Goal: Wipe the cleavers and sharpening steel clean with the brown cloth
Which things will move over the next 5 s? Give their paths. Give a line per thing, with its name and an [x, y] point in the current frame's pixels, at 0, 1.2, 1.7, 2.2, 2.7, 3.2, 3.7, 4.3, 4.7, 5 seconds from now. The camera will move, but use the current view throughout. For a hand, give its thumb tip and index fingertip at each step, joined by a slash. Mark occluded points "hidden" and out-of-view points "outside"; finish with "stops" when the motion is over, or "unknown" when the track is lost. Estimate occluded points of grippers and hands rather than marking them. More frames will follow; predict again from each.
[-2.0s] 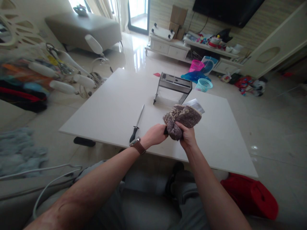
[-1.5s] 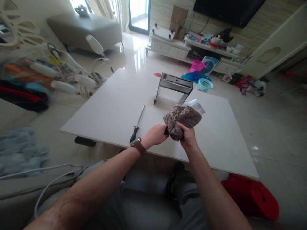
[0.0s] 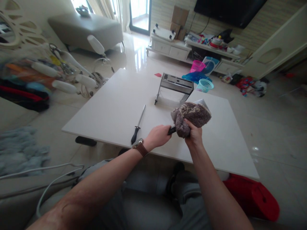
steel cleaver with black handle: [186, 115] [183, 115] stops
brown fluffy cloth: [191, 117] [179, 119] [179, 119] [179, 119] [179, 119] [179, 119] [179, 119] [182, 120] [193, 117] [180, 119]
right hand: [185, 119]/[190, 115] [174, 123]/[176, 118] [174, 123]/[176, 119] [174, 123]/[177, 119] [174, 123]/[176, 119] [174, 123]/[177, 119] [174, 123]/[176, 119] [176, 122]/[179, 119] [186, 119]/[188, 116] [173, 122]/[177, 118]

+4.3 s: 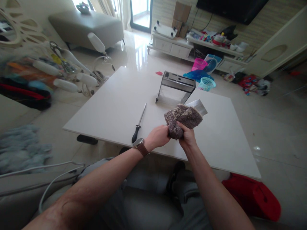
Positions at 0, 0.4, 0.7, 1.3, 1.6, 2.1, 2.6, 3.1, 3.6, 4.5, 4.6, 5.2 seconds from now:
steel cleaver with black handle: [185, 116] [183, 119] [184, 117] [182, 117] [185, 116] [184, 113] [180, 123] [180, 118] [183, 100] [189, 111] [187, 113] [185, 113]
brown fluffy cloth: [183, 119] [194, 117] [181, 119] [196, 117] [183, 119] [193, 116] [203, 119] [216, 118] [210, 113] [199, 116] [203, 116] [185, 119]
left hand: [169, 134]/[170, 134] [170, 135]/[170, 134] [167, 134]/[167, 135] [168, 132]/[167, 132] [167, 133]/[167, 134] [169, 131]/[168, 131] [155, 130]/[156, 132] [159, 124]/[159, 124] [168, 123]/[162, 127] [175, 131]/[169, 132] [174, 132]/[170, 131] [169, 131]/[168, 132]
right hand: [177, 122]/[180, 118] [188, 118]/[190, 115] [174, 122]/[179, 117] [187, 118]/[192, 116] [174, 121]/[180, 117] [183, 119]/[189, 115] [197, 123]/[200, 118] [208, 116]/[210, 115] [212, 115]/[207, 111] [190, 121]/[195, 115] [193, 120]/[198, 115] [180, 122]/[184, 117]

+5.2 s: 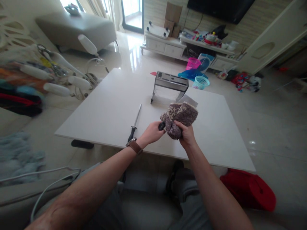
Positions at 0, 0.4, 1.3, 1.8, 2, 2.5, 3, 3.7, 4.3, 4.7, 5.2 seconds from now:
steel cleaver with black handle: [179, 112] [179, 113] [179, 113] [176, 124] [171, 131] [170, 132] [174, 115] [178, 110] [178, 110] [178, 110] [178, 115]
brown fluffy cloth: [179, 118] [179, 118] [179, 119] [206, 114] [195, 119] [187, 121] [197, 113] [177, 117] [177, 118] [180, 116] [197, 114]
left hand: [164, 130]/[164, 131] [165, 131]/[164, 132] [164, 132]/[164, 132] [156, 132]/[153, 131] [149, 134]/[147, 133] [148, 132]/[147, 132] [157, 128]/[155, 129] [164, 127]/[163, 130] [164, 128]/[163, 130] [166, 130]/[164, 131] [164, 133]/[162, 133]
right hand: [174, 121]/[178, 116] [174, 122]/[177, 117] [174, 122]/[178, 117] [198, 116]/[203, 112] [191, 124]/[192, 117] [184, 125]/[188, 118] [191, 116]/[192, 112] [172, 120]/[176, 116] [171, 121]/[175, 116] [175, 119]/[179, 115] [191, 114]/[193, 112]

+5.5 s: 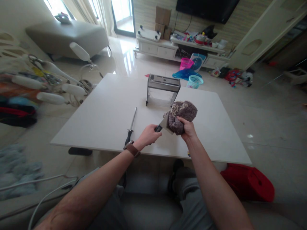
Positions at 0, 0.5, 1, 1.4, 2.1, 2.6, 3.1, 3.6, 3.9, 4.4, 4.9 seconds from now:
steel cleaver with black handle: [172, 118] [171, 119] [171, 118] [171, 118] [171, 112] [171, 115] [173, 121] [168, 128] [167, 127] [166, 129] [165, 129]
brown fluffy cloth: [182, 116] [181, 116] [180, 116] [179, 117] [171, 119] [190, 113] [200, 113] [187, 115] [189, 114] [183, 118] [182, 118]
left hand: [160, 135]/[158, 136] [159, 135]/[157, 136] [159, 134]/[157, 136] [159, 134]/[157, 135] [160, 130]/[160, 132] [158, 133]/[157, 133] [155, 134]/[153, 133] [148, 135]/[145, 134] [148, 134]/[145, 134] stops
right hand: [176, 117]/[179, 114] [176, 118]/[178, 114] [175, 118]/[177, 115] [174, 118]/[176, 115] [166, 122]/[169, 117] [184, 113]/[187, 111] [192, 113]/[197, 111] [183, 119]/[186, 113] [184, 116]/[187, 112] [178, 121]/[181, 114] [178, 121]/[181, 114]

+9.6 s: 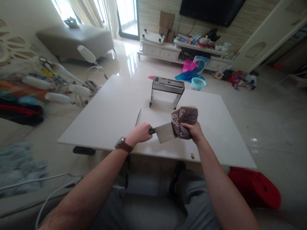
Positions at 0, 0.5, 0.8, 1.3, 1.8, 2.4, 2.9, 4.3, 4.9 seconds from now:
steel cleaver with black handle: [168, 132] [169, 125] [172, 112] [165, 97] [175, 111] [175, 115] [174, 115] [177, 116] [176, 117]
brown fluffy cloth: [184, 121] [191, 116] [206, 112] [194, 112] [182, 116] [177, 117] [175, 117] [178, 117] [178, 119]
left hand: [149, 134]/[150, 137] [152, 126]/[151, 125] [155, 121]/[151, 124] [164, 122]/[165, 129] [171, 130]/[169, 140] [172, 133]/[168, 141] [172, 134]/[167, 140] [170, 135]/[167, 137] [170, 142]/[167, 139]
right hand: [180, 123]/[183, 117] [186, 118]/[189, 114] [204, 113]/[196, 109] [195, 115]/[187, 111] [179, 120]/[178, 118] [175, 120]/[176, 117] stops

